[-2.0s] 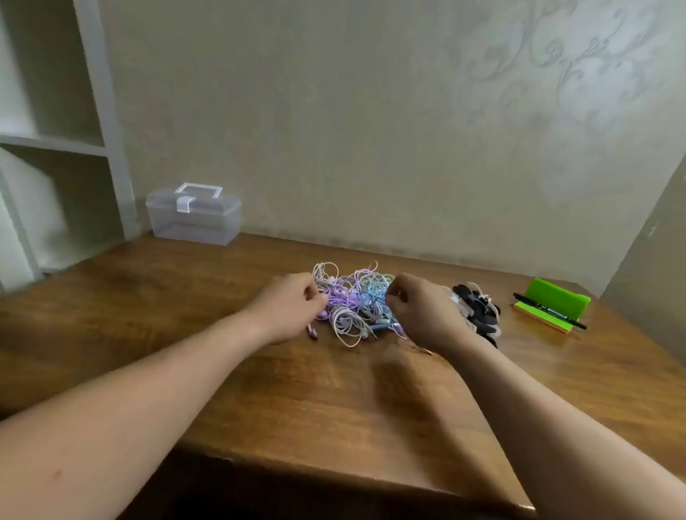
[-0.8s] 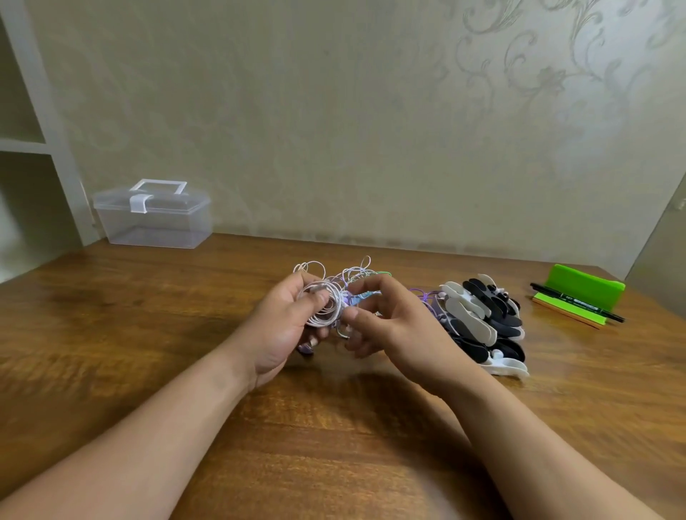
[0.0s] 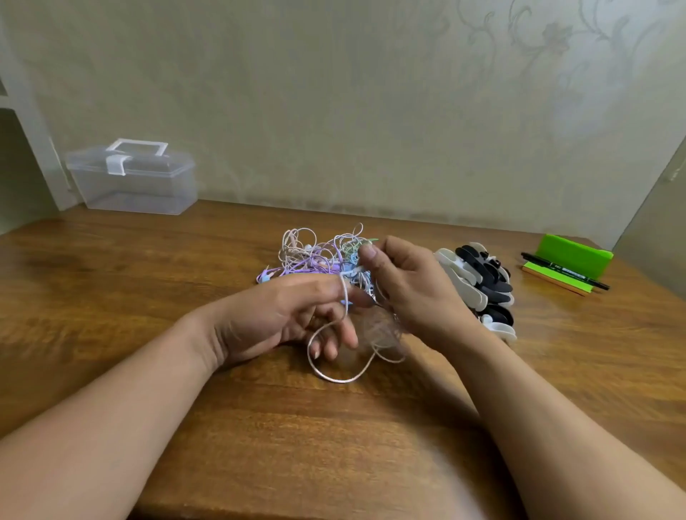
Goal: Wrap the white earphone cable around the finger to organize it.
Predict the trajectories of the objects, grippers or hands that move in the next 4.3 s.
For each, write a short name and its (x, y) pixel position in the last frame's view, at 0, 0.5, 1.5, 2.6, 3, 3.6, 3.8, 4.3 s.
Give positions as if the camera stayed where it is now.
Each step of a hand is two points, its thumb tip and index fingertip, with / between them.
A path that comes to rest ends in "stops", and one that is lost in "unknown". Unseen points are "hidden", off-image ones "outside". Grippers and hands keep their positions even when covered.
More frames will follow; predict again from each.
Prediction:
white earphones: (359, 338) (344, 325) (355, 293) (308, 233) (341, 243) (295, 309) (310, 291) (345, 291)
left hand: (344, 298)/(362, 312) (308, 230)/(327, 253) (318, 238)/(301, 258) (200, 184)/(221, 200) (198, 190)/(221, 206) (285, 209)/(303, 228) (339, 246)/(356, 251) (354, 298)/(373, 238)
right hand: (363, 249)/(367, 274) (343, 257)/(340, 292) (354, 296)/(353, 290) (397, 273)/(405, 302) (481, 235)/(508, 258) (366, 272)/(371, 321) (371, 232)/(359, 283) (360, 246)/(342, 265)

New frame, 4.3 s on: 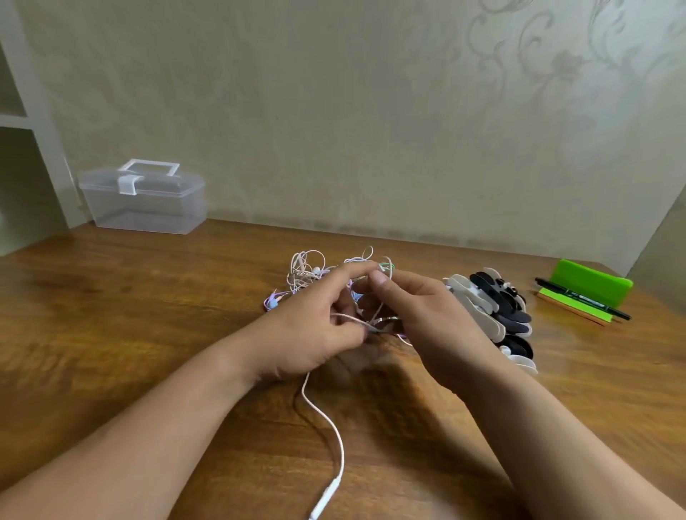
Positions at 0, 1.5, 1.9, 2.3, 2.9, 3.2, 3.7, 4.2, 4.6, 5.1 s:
white earphones: (359, 322) (377, 349) (382, 330) (378, 306) (379, 307) (374, 302) (348, 276) (392, 323) (387, 322) (355, 279)
left hand: (368, 329)/(387, 266) (389, 322)/(389, 286) (391, 310)/(387, 309) (326, 257)/(339, 271) (356, 278)/(372, 281) (367, 305)/(403, 289) (348, 283)/(354, 235) (376, 339)/(405, 310) (376, 340)/(413, 312) (345, 286)/(365, 248)
right hand: (374, 274)/(354, 293) (396, 265)/(394, 303) (413, 275)/(459, 281) (449, 257)/(466, 259) (387, 273)/(393, 285) (394, 260)/(400, 282) (366, 298)/(364, 320) (404, 277)/(394, 279) (399, 272)/(390, 277) (358, 315)/(366, 335)

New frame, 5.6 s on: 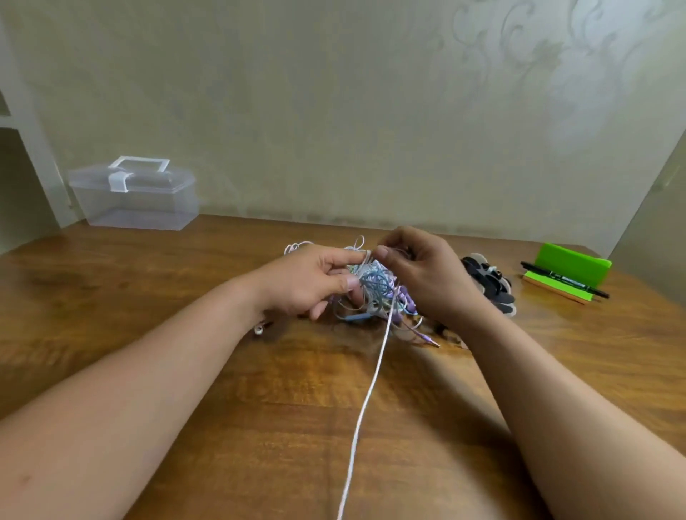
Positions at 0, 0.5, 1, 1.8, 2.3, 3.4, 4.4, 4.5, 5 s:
white earphones: (362, 268) (357, 256) (328, 219) (358, 263) (338, 221) (332, 221) (350, 223) (338, 227) (363, 275)
left hand: (351, 279)/(368, 253) (345, 275)/(377, 251) (327, 230)/(336, 203) (341, 271)/(368, 252) (336, 232)/(351, 203) (327, 233)/(336, 198) (342, 237)/(362, 209) (333, 239)/(345, 208) (365, 294)/(385, 268)
right hand: (377, 250)/(380, 257) (381, 244)/(379, 251) (372, 249)/(360, 264) (380, 248)/(384, 257) (351, 263)/(333, 267) (341, 272)/(344, 293) (352, 263)/(342, 274) (345, 271)/(335, 287) (365, 255)/(375, 257)

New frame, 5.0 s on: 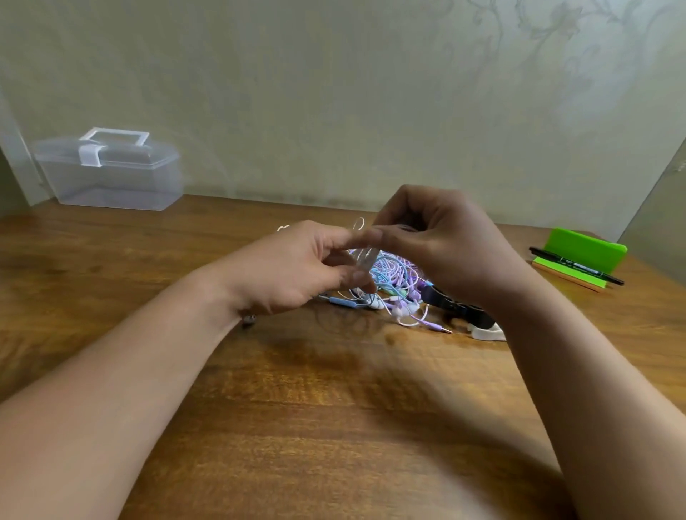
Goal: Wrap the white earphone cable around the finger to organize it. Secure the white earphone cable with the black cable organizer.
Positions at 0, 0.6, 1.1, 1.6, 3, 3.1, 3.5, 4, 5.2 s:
white earphones: (367, 257) (343, 201) (354, 246) (380, 267) (362, 243) (359, 239) (354, 214) (330, 202) (346, 235)
black cable organizer: (459, 308) (459, 308) (459, 308) (459, 308) (464, 315) (461, 319) (435, 244) (388, 243) (381, 250)
left hand: (369, 279)/(391, 249) (352, 218)/(359, 180) (363, 267)/(369, 243) (375, 284)/(375, 308) (364, 250)/(381, 233) (364, 246)/(380, 230) (350, 228)/(377, 215) (316, 213)/(352, 197) (340, 218)/(320, 239)
right hand: (369, 235)/(381, 238) (355, 248)/(354, 272) (377, 245)/(364, 245) (379, 232)/(370, 238) (435, 316)/(442, 303) (433, 329)/(437, 309) (414, 223)/(397, 234) (374, 235)/(356, 244) (359, 224)/(362, 250)

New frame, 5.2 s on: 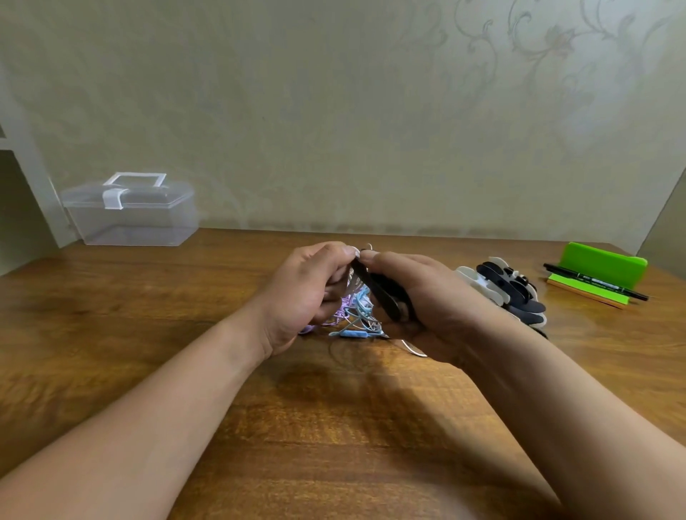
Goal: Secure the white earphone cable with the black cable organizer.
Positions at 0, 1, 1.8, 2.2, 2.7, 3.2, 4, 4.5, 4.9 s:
white earphones: (353, 268) (356, 249) (349, 243) (352, 253) (354, 257) (357, 259) (365, 262) (336, 285) (339, 286)
black cable organizer: (384, 291) (372, 292) (373, 289) (377, 293) (371, 294) (369, 293) (381, 275) (350, 284) (354, 274)
left hand: (346, 251)/(327, 274) (345, 231)/(348, 275) (352, 236)/(379, 256) (347, 234)/(375, 270) (344, 241)/(351, 254) (346, 243)/(352, 254) (379, 260)/(362, 278) (351, 262)/(365, 276) (354, 250)/(377, 273)
right hand: (364, 257)/(368, 283) (368, 244)/(377, 267) (361, 238)/(378, 267) (365, 240)/(378, 269) (367, 240)/(378, 269) (370, 237)/(377, 269) (393, 244)/(379, 259) (348, 298)/(337, 245) (358, 281)/(338, 239)

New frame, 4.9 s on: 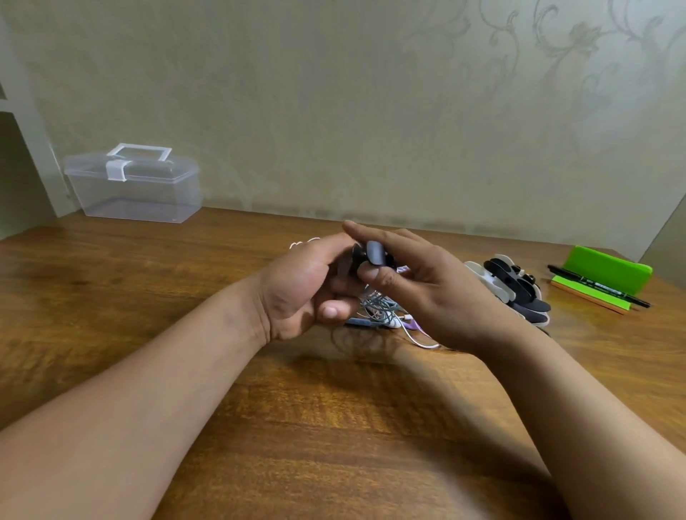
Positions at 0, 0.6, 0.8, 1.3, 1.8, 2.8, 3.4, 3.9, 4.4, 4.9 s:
white earphones: (348, 271) (352, 273) (353, 273) (359, 250) (349, 270) (363, 253) (360, 237) (377, 252) (388, 249) (387, 267)
black cable organizer: (372, 257) (370, 256) (375, 252) (380, 246) (380, 247) (395, 251) (381, 246) (383, 239) (402, 243) (391, 251)
left hand: (365, 237)/(388, 260) (368, 251)/(382, 260) (379, 247)/(395, 258) (374, 244)/(395, 254) (367, 251)/(376, 259) (370, 248)/(362, 270) (354, 246)/(354, 246) (363, 235)/(359, 256) (368, 240)/(396, 236) (378, 259)/(373, 263)
right hand: (368, 268)/(350, 224) (371, 262)/(369, 248) (374, 253)/(377, 247) (381, 252)/(370, 253) (368, 256)/(378, 267) (372, 255)/(391, 266) (372, 259)/(368, 216) (404, 233)/(386, 219) (408, 237)/(387, 231) (392, 234)/(380, 234)

